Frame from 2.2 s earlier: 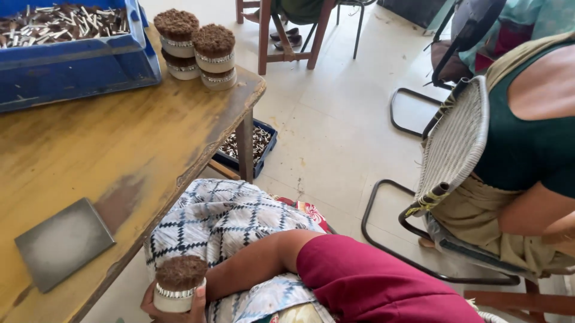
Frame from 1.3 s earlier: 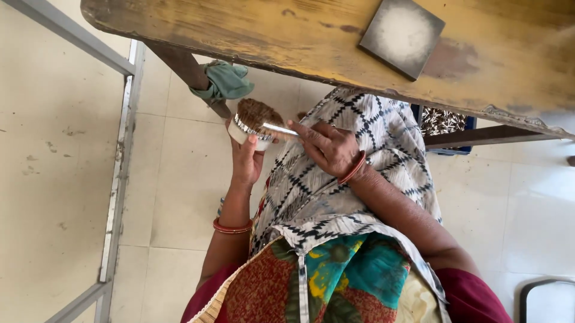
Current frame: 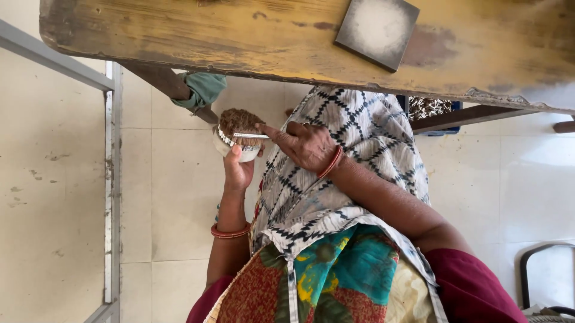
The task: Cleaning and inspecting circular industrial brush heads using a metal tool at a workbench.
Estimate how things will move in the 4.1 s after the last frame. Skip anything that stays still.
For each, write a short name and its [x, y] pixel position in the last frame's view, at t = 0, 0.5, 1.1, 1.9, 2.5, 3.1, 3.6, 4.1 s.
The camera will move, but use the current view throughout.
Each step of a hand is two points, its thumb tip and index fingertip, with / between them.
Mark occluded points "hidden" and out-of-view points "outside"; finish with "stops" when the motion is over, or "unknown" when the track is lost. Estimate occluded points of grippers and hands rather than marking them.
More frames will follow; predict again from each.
round brush head with brown bristles: [239, 134] [261, 152] [242, 133] [248, 130] [244, 133] [266, 140] [234, 131] [242, 133]
metal comb: [251, 136] [265, 97] [257, 136] [275, 108] [257, 126] [299, 92] [253, 135] [256, 114]
left hand: [235, 146]/[250, 131] [257, 163]/[254, 130] [241, 145]/[239, 123] [243, 140]/[253, 120] [240, 146]/[246, 127] [258, 159]/[266, 129] [232, 147]/[240, 126] [240, 153]/[252, 132]
right hand: [277, 139]/[261, 122] [281, 116]/[274, 94] [281, 142]/[269, 122] [290, 121]/[285, 99] [275, 134]/[266, 113] [299, 103]/[299, 90] [278, 138]/[263, 120] [273, 125]/[267, 101]

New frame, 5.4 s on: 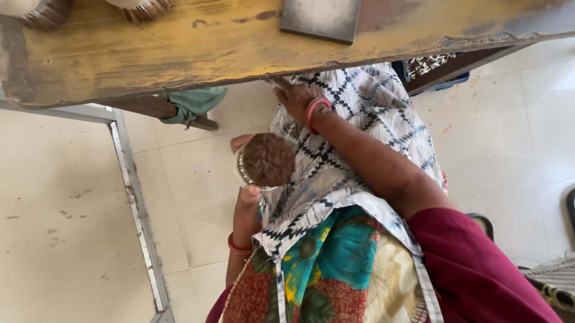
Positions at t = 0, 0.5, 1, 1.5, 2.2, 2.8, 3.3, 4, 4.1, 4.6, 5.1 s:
round brush head with brown bristles: [264, 161] [229, 134] [218, 138] [223, 139] [224, 142] [279, 165] outside outside outside outside outside
metal comb: [272, 83] [244, 138] [231, 130] [230, 121] [240, 143] [256, 88] [322, 90] [343, 78] [342, 78] [333, 91] [338, 93]
left hand: [229, 151]/[235, 133] [219, 149]/[239, 133] [219, 151]/[222, 133] [222, 154]/[232, 138] [214, 155]/[234, 139] [261, 178]/[259, 147] [336, 25]/outside [319, 4]/outside outside outside outside
right hand: [270, 105]/[263, 92] [266, 138]/[249, 116] [249, 137]/[238, 118] [249, 131]/[242, 115] [260, 142]/[257, 128] [263, 110]/[268, 108] [325, 106]/[317, 119] [341, 91]/[329, 106] [340, 90]/[327, 104] [328, 99]/[320, 113] [332, 97]/[321, 113]

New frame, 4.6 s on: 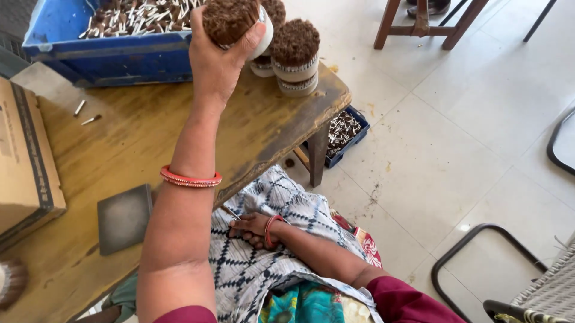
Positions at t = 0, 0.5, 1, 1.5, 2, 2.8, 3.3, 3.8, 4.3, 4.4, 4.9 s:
round brush head with brown bristles: [237, 24] [257, 8] hidden hidden hidden hidden hidden hidden hidden hidden hidden
metal comb: [232, 214] [238, 210] [233, 222] [192, 276] [178, 293] [183, 279] [155, 292] outside [168, 263] [166, 273] [150, 322]
round brush head with brown bristles: outside outside outside outside outside outside outside outside [177, 319] [157, 319] [154, 320]
left hand: [257, 38]/[221, 7] [254, 34]/outside [200, 279]/[207, 263] [172, 285]/[174, 270] outside outside outside/[128, 322] outside/[140, 318] outside/[156, 308] outside/[155, 307] outside/[155, 307]
right hand: [230, 223]/[233, 235] [233, 218]/[235, 233] [234, 218]/[235, 240] [204, 267]/[222, 268] [185, 288]/[204, 285] [200, 280]/[209, 280] [179, 294]/[162, 285] [175, 312]/[145, 317] [183, 272]/[169, 263] [188, 275]/[172, 266] [175, 307]/[150, 306]

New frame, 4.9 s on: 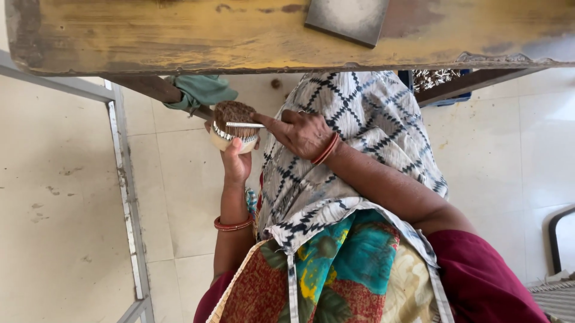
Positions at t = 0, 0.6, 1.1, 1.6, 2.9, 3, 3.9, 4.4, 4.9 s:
metal comb: [244, 126] [268, 102] [249, 120] [275, 88] [253, 125] [252, 124] [258, 130] [250, 118] [247, 108]
round brush head with brown bristles: [234, 127] [249, 126] [236, 124] [258, 133] [239, 121] [236, 123] [243, 124] [235, 125] [234, 125]
left hand: [236, 139]/[230, 115] [251, 145]/[238, 114] [240, 138]/[243, 118] [257, 153]/[256, 120] [239, 133]/[242, 114] [240, 134]/[233, 112] [234, 136]/[248, 118] [241, 137]/[221, 114] [240, 138]/[227, 114]
right hand: [272, 130]/[256, 110] [286, 113]/[278, 90] [275, 126]/[260, 105] [289, 108]/[284, 85] [277, 129]/[270, 111] [273, 131]/[270, 115] [281, 131]/[285, 122] [268, 127]/[272, 116] [265, 121]/[269, 115]

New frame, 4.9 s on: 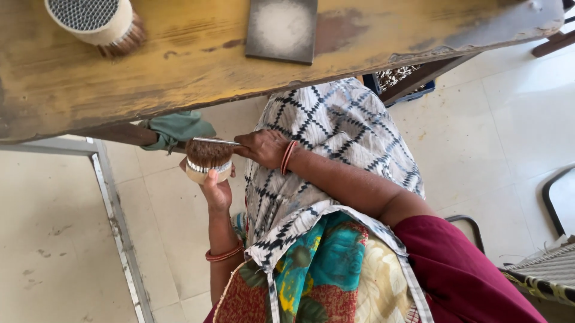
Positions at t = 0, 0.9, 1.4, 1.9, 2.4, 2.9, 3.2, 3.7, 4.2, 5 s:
metal comb: [217, 142] [226, 155] [253, 108] [224, 159] [219, 145] [239, 117] [224, 155] [220, 151] [238, 124] [239, 124]
round brush head with brown bristles: [208, 160] [215, 159] [253, 175] [204, 157] [206, 156] [211, 148] [213, 156] [209, 161] [216, 160] [210, 158]
left hand: [213, 171]/[199, 151] [211, 168]/[218, 151] [233, 174]/[220, 148] [204, 168]/[211, 153] [216, 167]/[190, 151] [220, 161]/[209, 142] [207, 166]/[219, 150] [218, 170]/[192, 154] [221, 179]/[218, 146] [205, 174]/[217, 151]
right hand: [236, 151]/[240, 145] [244, 155]/[249, 146] [256, 123]/[255, 121] [246, 157]/[250, 149] [237, 155]/[242, 148] [256, 134]/[262, 134] [245, 157]/[251, 148] [238, 157]/[241, 145] [257, 133]/[251, 125] [257, 137]/[267, 136]

